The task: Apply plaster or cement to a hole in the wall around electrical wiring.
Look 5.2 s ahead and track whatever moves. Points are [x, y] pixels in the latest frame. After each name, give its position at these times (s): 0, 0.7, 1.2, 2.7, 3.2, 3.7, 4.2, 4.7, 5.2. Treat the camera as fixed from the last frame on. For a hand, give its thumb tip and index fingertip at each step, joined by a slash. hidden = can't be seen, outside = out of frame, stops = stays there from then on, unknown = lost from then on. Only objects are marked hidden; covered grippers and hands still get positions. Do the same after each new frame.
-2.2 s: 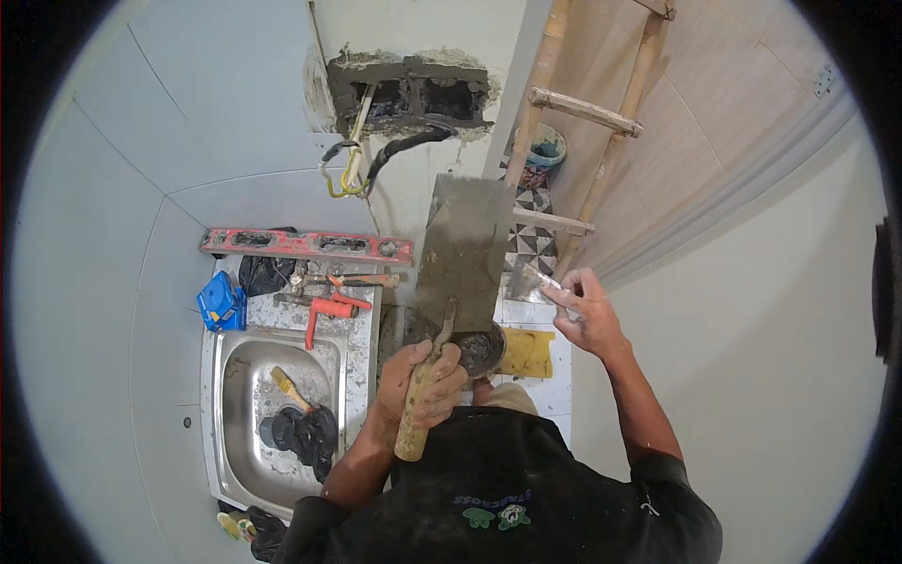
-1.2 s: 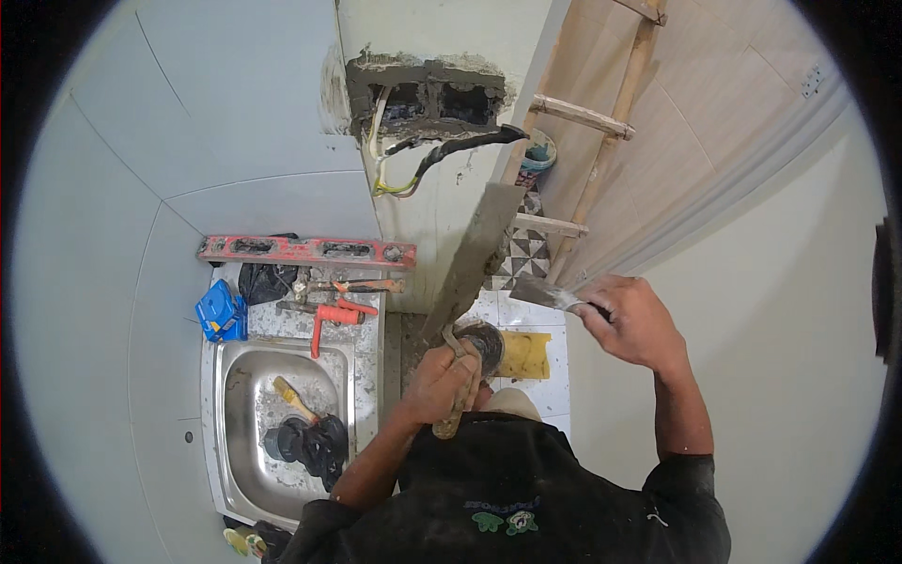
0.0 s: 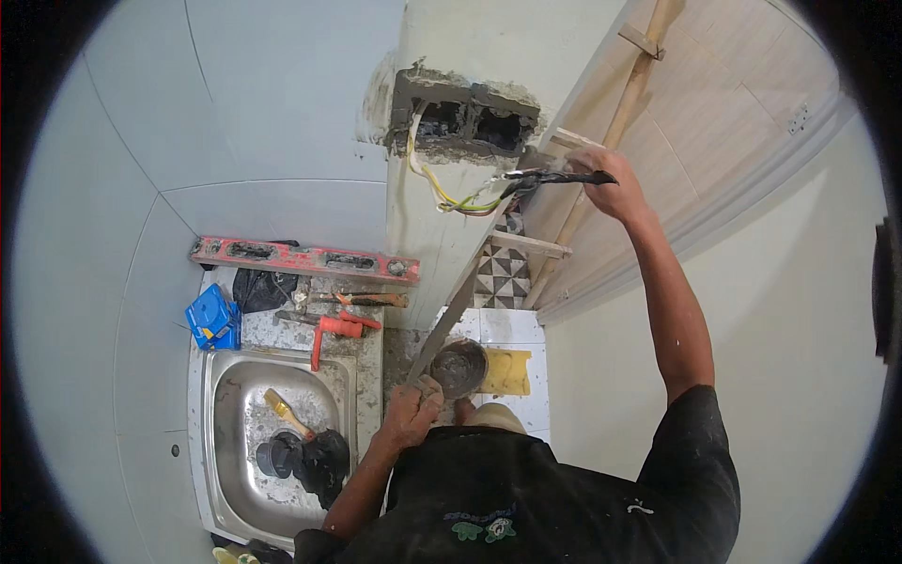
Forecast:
rectangular plastering trowel with wooden handle: [443, 331] [435, 316] [443, 331] [411, 322] [391, 330] [396, 329] [407, 322] [403, 320] [406, 314]
metal putty knife: [558, 165] [558, 156] [553, 170] [556, 177] [518, 183] [507, 204] [510, 194] [500, 190] [499, 192]
left hand: [436, 396]/[436, 401] [441, 387]/[438, 394] [446, 392]/[448, 395] [427, 387]/[431, 401] [406, 393]/[412, 402] [403, 397]/[404, 408] [412, 385]/[412, 392] stops
right hand: [573, 165]/[571, 160] [573, 161]/[577, 160] [552, 173]/[554, 174] [560, 188]/[557, 194] [518, 184]/[510, 194] [509, 206]/[503, 220] [513, 189]/[504, 201] [509, 178]/[499, 184] [508, 181]/[496, 187]

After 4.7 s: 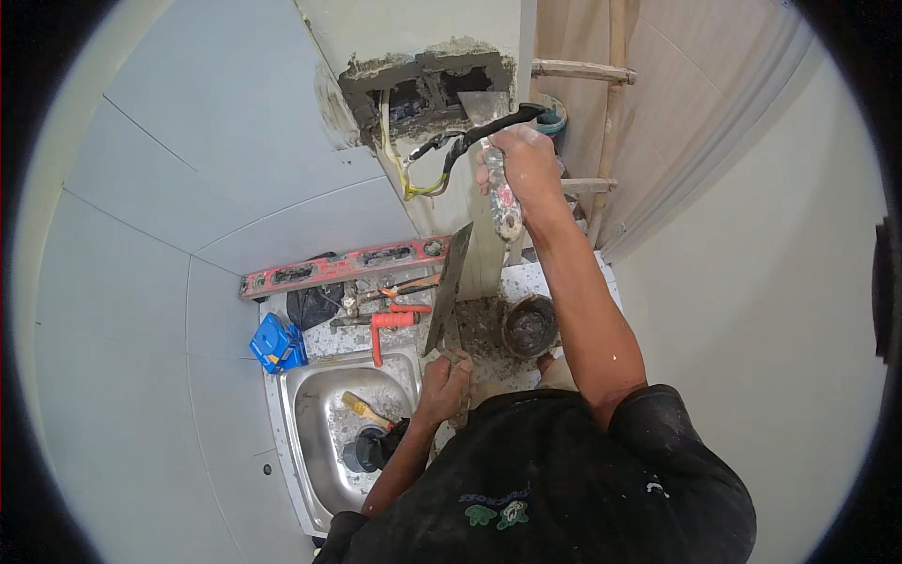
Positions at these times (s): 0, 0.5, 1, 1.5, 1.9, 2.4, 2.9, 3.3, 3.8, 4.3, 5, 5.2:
rectangular plastering trowel with wooden handle: [445, 300] [447, 294] [452, 295] [454, 275] [458, 269] [428, 290] [433, 280] [436, 287] [436, 299] [424, 319] [420, 333] [434, 326]
metal putty knife: [492, 148] [492, 150] [509, 156] [505, 155] [499, 154] [481, 173] [490, 171] [512, 178] [515, 163] [455, 175] [484, 137] [464, 112]
left hand: [464, 361]/[468, 367] [465, 357]/[468, 365] [469, 358]/[472, 366] [472, 333]/[476, 343] [475, 327]/[480, 335] [454, 347]/[461, 356] [454, 338]/[462, 350] [459, 347]/[469, 359] [465, 356]/[473, 365] [457, 375]/[463, 382] [451, 383]/[461, 391] [460, 381]/[469, 386]
right hand: [496, 133]/[489, 142] [497, 136]/[486, 146] [513, 140]/[500, 147] [504, 129]/[493, 143] [501, 125]/[493, 137] [484, 137]/[477, 156] [487, 143]/[480, 158] [508, 144]/[499, 150] [511, 137]/[507, 147] [466, 144]/[456, 152] [491, 146]/[504, 139] [484, 113]/[492, 106]

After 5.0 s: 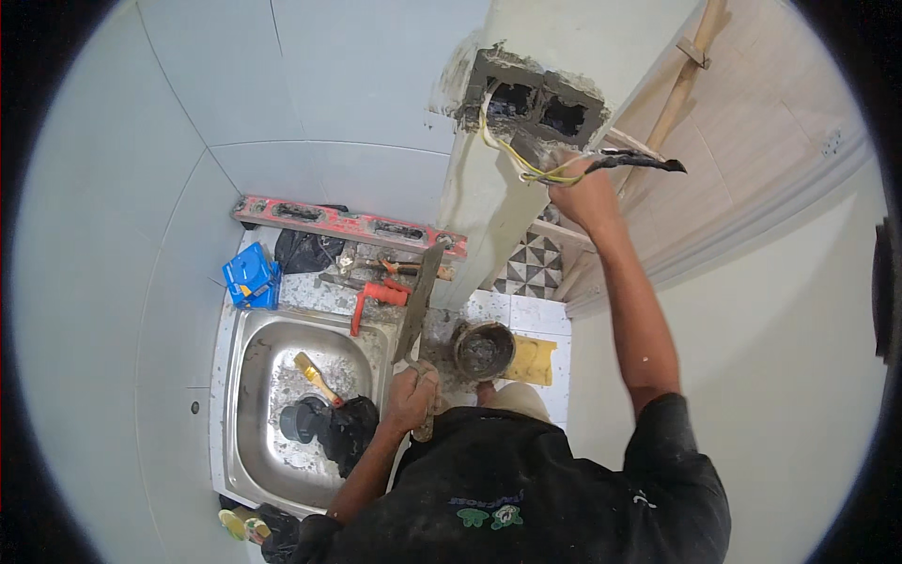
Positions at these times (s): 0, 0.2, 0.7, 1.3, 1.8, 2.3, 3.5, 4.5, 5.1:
rectangular plastering trowel with wooden handle: [416, 313] [430, 311] [452, 310] [455, 313] [487, 309] [553, 337] [429, 351] [484, 362] [489, 317]
metal putty knife: [550, 161] [548, 133] [567, 119] [650, 131] [575, 321] [611, 322] hidden [563, 317] [572, 138]
left hand: [431, 371]/[437, 382] [440, 372]/[445, 380] [457, 374]/[458, 383] [466, 368]/[472, 382] [513, 365]/[506, 377] [547, 385]/[553, 402] [451, 379]/[441, 377] [518, 400]/[500, 401] [506, 383]/[489, 381]
right hand: [554, 171]/[564, 170] [566, 142]/[572, 139] [593, 113]/[598, 114] [666, 137]/[676, 144] [574, 332]/[576, 329] [619, 327]/[603, 323] [458, 368]/[461, 366] [579, 327]/[563, 327] [607, 172]/[586, 140]

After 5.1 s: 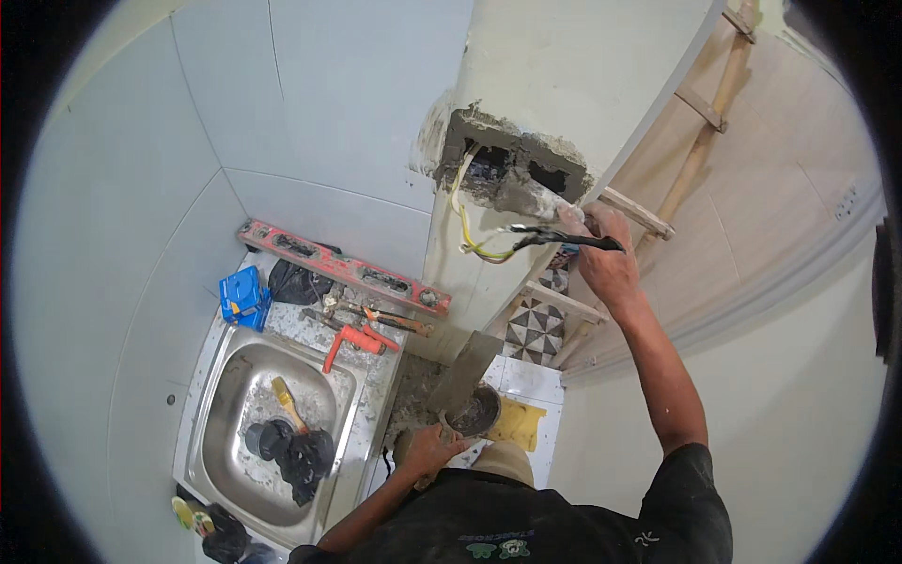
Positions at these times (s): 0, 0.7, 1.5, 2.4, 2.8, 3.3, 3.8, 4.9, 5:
rectangular plastering trowel with wooden handle: [461, 379] [462, 380] [454, 376] [448, 373] [441, 372] [448, 372] [441, 367] [425, 359] [425, 358]
metal putty knife: [552, 207] [560, 187] [544, 213] [571, 152] [592, 162] [572, 145] [571, 196] [576, 222] [568, 233]
left hand: [466, 446]/[452, 442] [447, 445]/[437, 435] [440, 442]/[433, 430] [437, 440]/[425, 431] [430, 438]/[421, 429] [435, 439]/[424, 428] [428, 432]/[423, 425] [413, 424]/[401, 418] [415, 427]/[405, 423]
right hand: [588, 245]/[565, 210] [600, 219]/[572, 188] [570, 236]/[561, 215] [614, 156]/[588, 147] [634, 176]/[612, 163] [598, 151]/[591, 151] [607, 230]/[586, 207] [554, 268]/[575, 235] [544, 276]/[562, 248]

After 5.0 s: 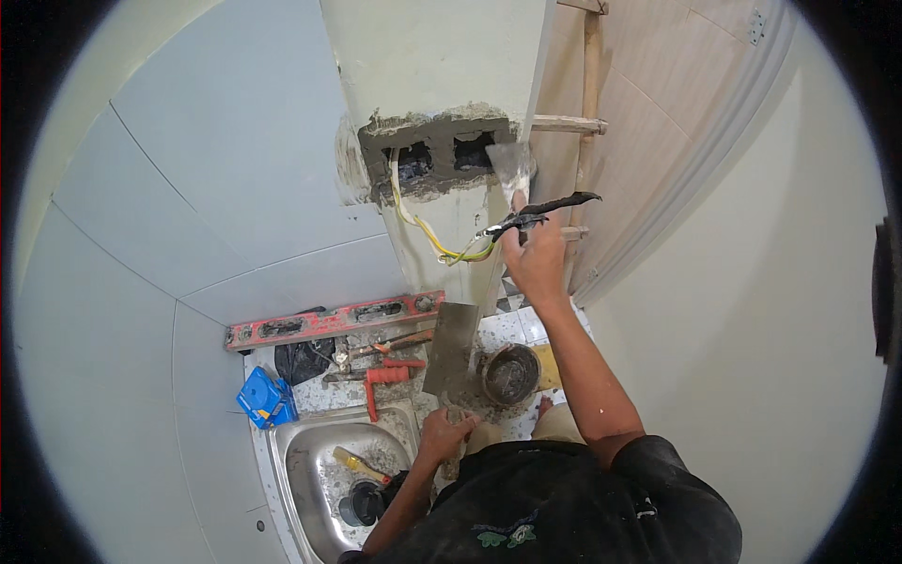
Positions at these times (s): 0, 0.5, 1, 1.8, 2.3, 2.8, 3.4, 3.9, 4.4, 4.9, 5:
rectangular plastering trowel with wooden handle: [450, 357] [439, 356] [441, 354] [437, 365] [437, 369] [435, 368] [437, 370] [430, 368] [440, 366] stops
metal putty knife: [516, 180] [504, 215] [492, 196] [451, 219] [462, 248] [424, 225] [436, 208] [455, 222] [471, 186] [504, 186] [483, 189]
right hand: [516, 230]/[518, 196] [500, 255]/[510, 217] [473, 235]/[488, 207] [438, 255]/[455, 228] [454, 248]/[459, 245] [408, 249]/[428, 220] [427, 237]/[435, 208] [475, 255]/[462, 225] [505, 217]/[475, 189] [551, 203]/[510, 183] [532, 199]/[490, 183]

